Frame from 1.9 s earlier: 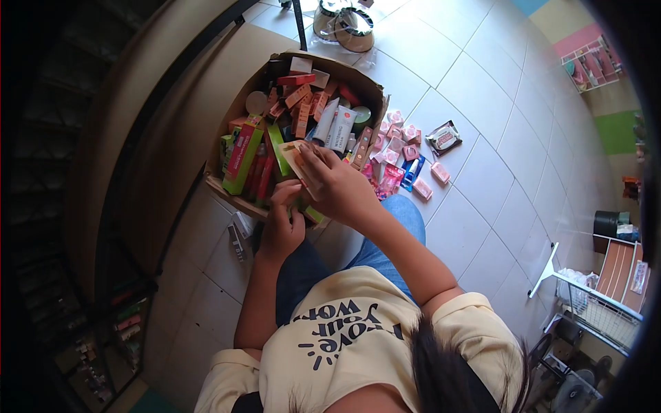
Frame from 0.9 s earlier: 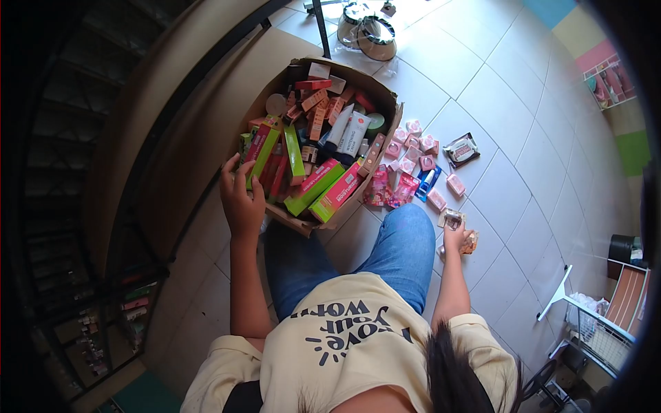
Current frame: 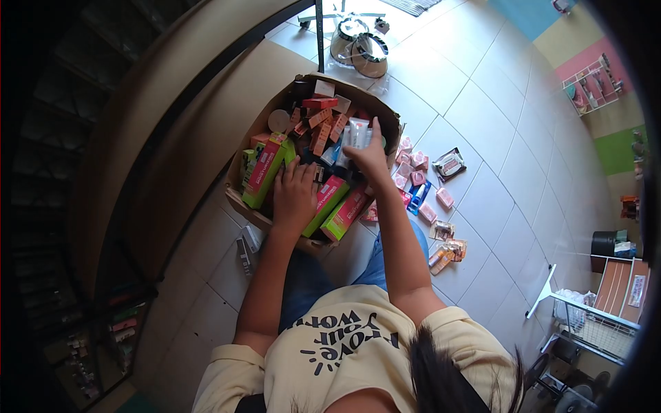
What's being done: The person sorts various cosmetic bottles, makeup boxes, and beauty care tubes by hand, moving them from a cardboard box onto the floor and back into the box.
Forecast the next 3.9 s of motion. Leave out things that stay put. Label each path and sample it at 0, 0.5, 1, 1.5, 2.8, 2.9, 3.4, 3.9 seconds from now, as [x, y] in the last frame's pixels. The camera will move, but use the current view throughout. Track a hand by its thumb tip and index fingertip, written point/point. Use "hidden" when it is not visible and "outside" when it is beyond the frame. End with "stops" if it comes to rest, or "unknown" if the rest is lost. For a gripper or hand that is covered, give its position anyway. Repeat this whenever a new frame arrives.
pair of white tubes with dark caps: [354, 137] [436, 169] [429, 186] [447, 217] [483, 197] stops
white tube with dark cap: hidden [371, 136] [422, 168] [457, 220] [478, 193] stops
left hand: [315, 186]/[312, 165] [360, 167]/[361, 140] [414, 188]/[421, 166] [404, 238]/[415, 225] [417, 251]/[422, 243] [419, 250]/[423, 242] [406, 253]/[411, 245] [388, 247]/[394, 239]
right hand: [346, 149]/[378, 119] [440, 174]/[431, 151] [438, 193]/[417, 171] [454, 208]/[449, 209] [480, 197]/[488, 205] [480, 197]/[486, 208] [424, 201]/[433, 187] [397, 180]/[412, 157]

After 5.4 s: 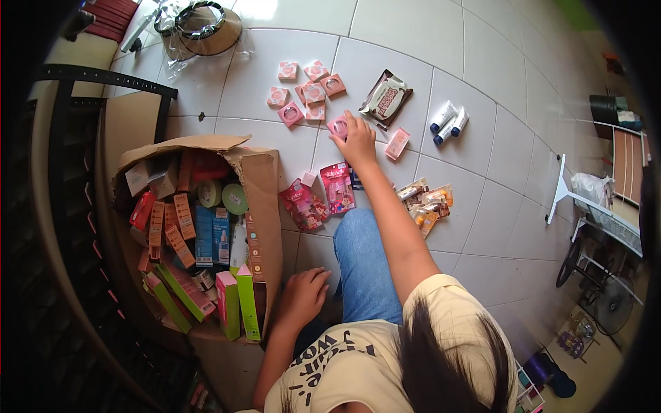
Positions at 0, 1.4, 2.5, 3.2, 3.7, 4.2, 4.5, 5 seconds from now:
square pink blush box: [339, 127] [333, 106] stops
blue lip balm blister pack: [356, 180] [359, 157] [435, 229] stops
bright pink lip balm pack: [337, 187] [337, 187] [349, 197] [331, 204] stops
small pale pink carton: [309, 179] [309, 179] [309, 179] [323, 139] [370, 124] [437, 137] [448, 135] [448, 135]
right hand: [331, 141]/[346, 114] [360, 177]/[378, 162] [364, 196]/[373, 187] [319, 139]/[327, 136] [368, 125]/[371, 126] [437, 137]/[433, 138] [412, 140]/[420, 135] [388, 155]/[400, 139]

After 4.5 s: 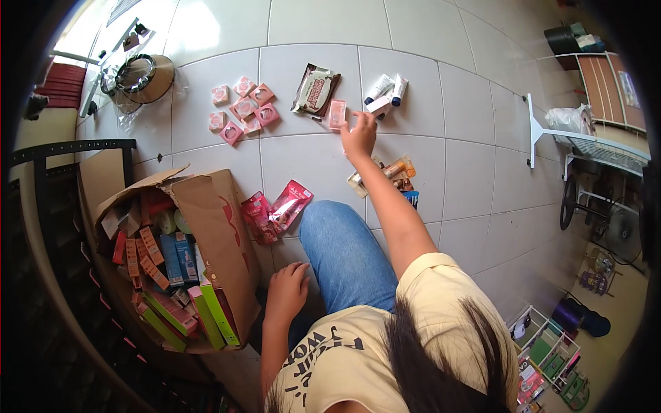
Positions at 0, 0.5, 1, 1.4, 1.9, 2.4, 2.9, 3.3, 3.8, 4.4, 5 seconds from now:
small pale pink carton: [379, 105] [379, 105] [385, 113] [386, 179] hidden hidden hidden hidden hidden hidden hidden
pink rectangular packet: [355, 144] [355, 144] [355, 144] [355, 144] [336, 145] [331, 155] stops
long pink and green box: [161, 327] [161, 327] [161, 327] [161, 327] [161, 327] [156, 331] [140, 365] [146, 370] [159, 386] [187, 412] [230, 410]
bunch of long pink and green boxes: [213, 315] [213, 315] [213, 315] [213, 315] [213, 315] [212, 327] [217, 330] [215, 327] [160, 318] [169, 360] [226, 385]
left hand: [306, 279]/[306, 266] [307, 276]/[307, 263] [308, 279]/[308, 264] [308, 310]/[313, 297] [221, 365]/[212, 358] [179, 346]/[156, 341] [161, 363]/[151, 363] [166, 367]/[156, 358] [179, 369]/[168, 360] [197, 391]/[182, 393] [229, 393]/[219, 374]
right hand: [348, 122]/[355, 115] [330, 144]/[337, 125] [376, 122]/[393, 104] [379, 180]/[395, 162] [335, 147]/[347, 131] [222, 332]/[187, 332] [231, 342]/[199, 333] [228, 336]/[203, 327] [168, 333]/[160, 306] [177, 364]/[163, 340] [231, 393]/[218, 374]

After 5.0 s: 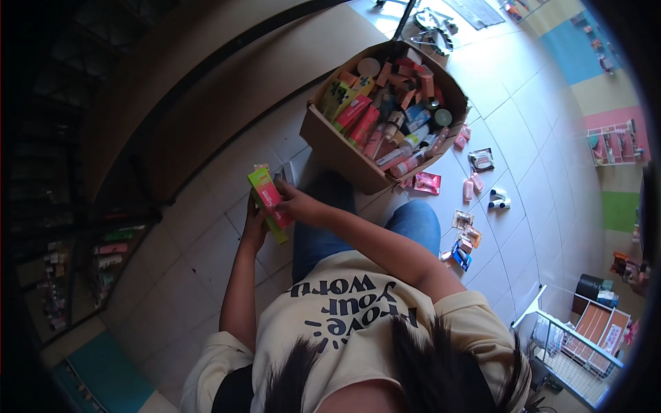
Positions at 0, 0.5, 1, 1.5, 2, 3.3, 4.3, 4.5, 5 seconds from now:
long pink and green box: [264, 210] [241, 225] [234, 224] stops
bunch of long pink and green boxes: [271, 197] [258, 218] [263, 205] [259, 212] stops
pair of long pink and green boxes: [358, 118] [358, 118] [353, 117] [377, 130] [283, 208] [244, 219] stops
lime green boxes with cross logo: [335, 98] [335, 98] [335, 98] [335, 98] [335, 98] [334, 97] [278, 119] [251, 179] [294, 206]
left hand: [269, 204]/[264, 188] [258, 221]/[237, 216] [272, 210]/[260, 198] [275, 182]/[265, 169] [289, 209]/[281, 198] [285, 196]/[280, 184] [307, 156]/[265, 123] [288, 205]/[243, 178] [307, 225]/[280, 189]
right hand: [270, 207]/[272, 184] [303, 211]/[300, 207] [353, 104]/[368, 100] [389, 106]/[393, 108] [320, 158]/[320, 156] [327, 101]/[338, 76] [267, 147]/[260, 122] [247, 207]/[238, 183] [297, 188]/[307, 188]

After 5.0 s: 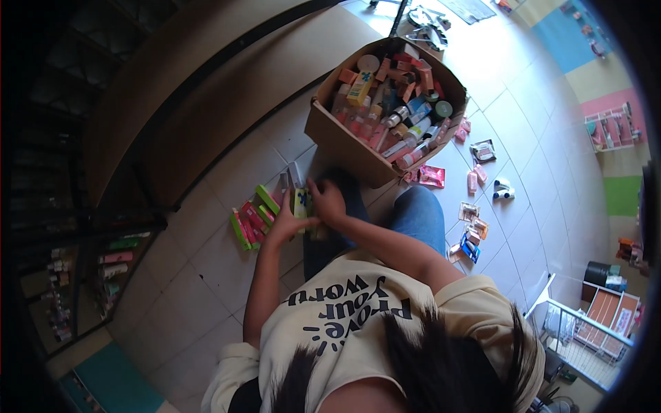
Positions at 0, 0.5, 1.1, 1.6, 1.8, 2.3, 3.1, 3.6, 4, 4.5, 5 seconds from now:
lime green boxes with cross logo: [302, 203] [276, 197] [272, 190] stops
yellow box with cross logo: [359, 88] [359, 88] [363, 77] [325, 160] [313, 178] [301, 145] stops
salmon pink carton: [347, 76] [347, 76] [350, 75] [300, 132] [274, 150] [264, 143] [264, 151] stops
salmon pink carton: hidden hidden hidden [371, 82] [371, 82] [371, 82] [308, 107] [267, 129] [233, 176] hidden hidden
bunch of clear bottles with white caps: [349, 109] [349, 109] [349, 109] [349, 109] [349, 109] [349, 109] [349, 109] [349, 109] [342, 108] [347, 108] [326, 64]
left hand: [317, 220]/[287, 187] [285, 199]/[262, 191] [281, 201]/[261, 186] [293, 141]/[282, 127] [272, 152]/[265, 153] [267, 146]/[256, 144] [264, 159]/[245, 152] [285, 124]/[262, 114] [238, 176]/[227, 170] [248, 170]/[242, 162] [299, 122]/[278, 98]
right hand: [305, 184]/[314, 184] [295, 159]/[296, 152] [344, 83]/[359, 70] [312, 137]/[306, 131] [300, 170]/[306, 151] [337, 110]/[334, 105] [375, 75]/[371, 70] [338, 96]/[344, 83] [329, 98]/[345, 88] [338, 107]/[346, 89] [310, 109]/[304, 71]

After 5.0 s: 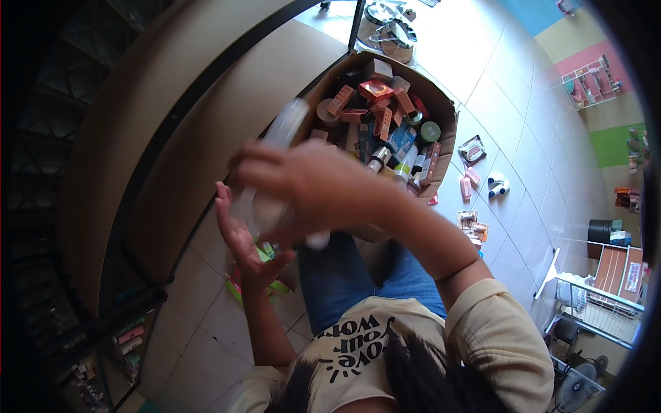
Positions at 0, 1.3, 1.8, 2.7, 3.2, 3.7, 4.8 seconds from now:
bunch of clear bottles with white caps: [277, 170] [261, 258] [251, 173] [265, 173] [276, 173] hidden hidden
bunch of slim orange boxes: [373, 112] [373, 112] [373, 112] [372, 117] [378, 108] [383, 112] [426, 140]
left hand: [267, 233]/[233, 205] [261, 253]/[260, 244] [259, 174]/[241, 167] [299, 105]/[300, 89] [357, 117]/[358, 80] [373, 108]/[362, 85] [418, 141]/[407, 125]
right hand: [274, 236]/[250, 188] [265, 246]/[275, 235] [259, 170]/[275, 165] [380, 117]/[411, 92] [376, 117]/[408, 96] [391, 106]/[404, 99] [463, 150]/[448, 126]

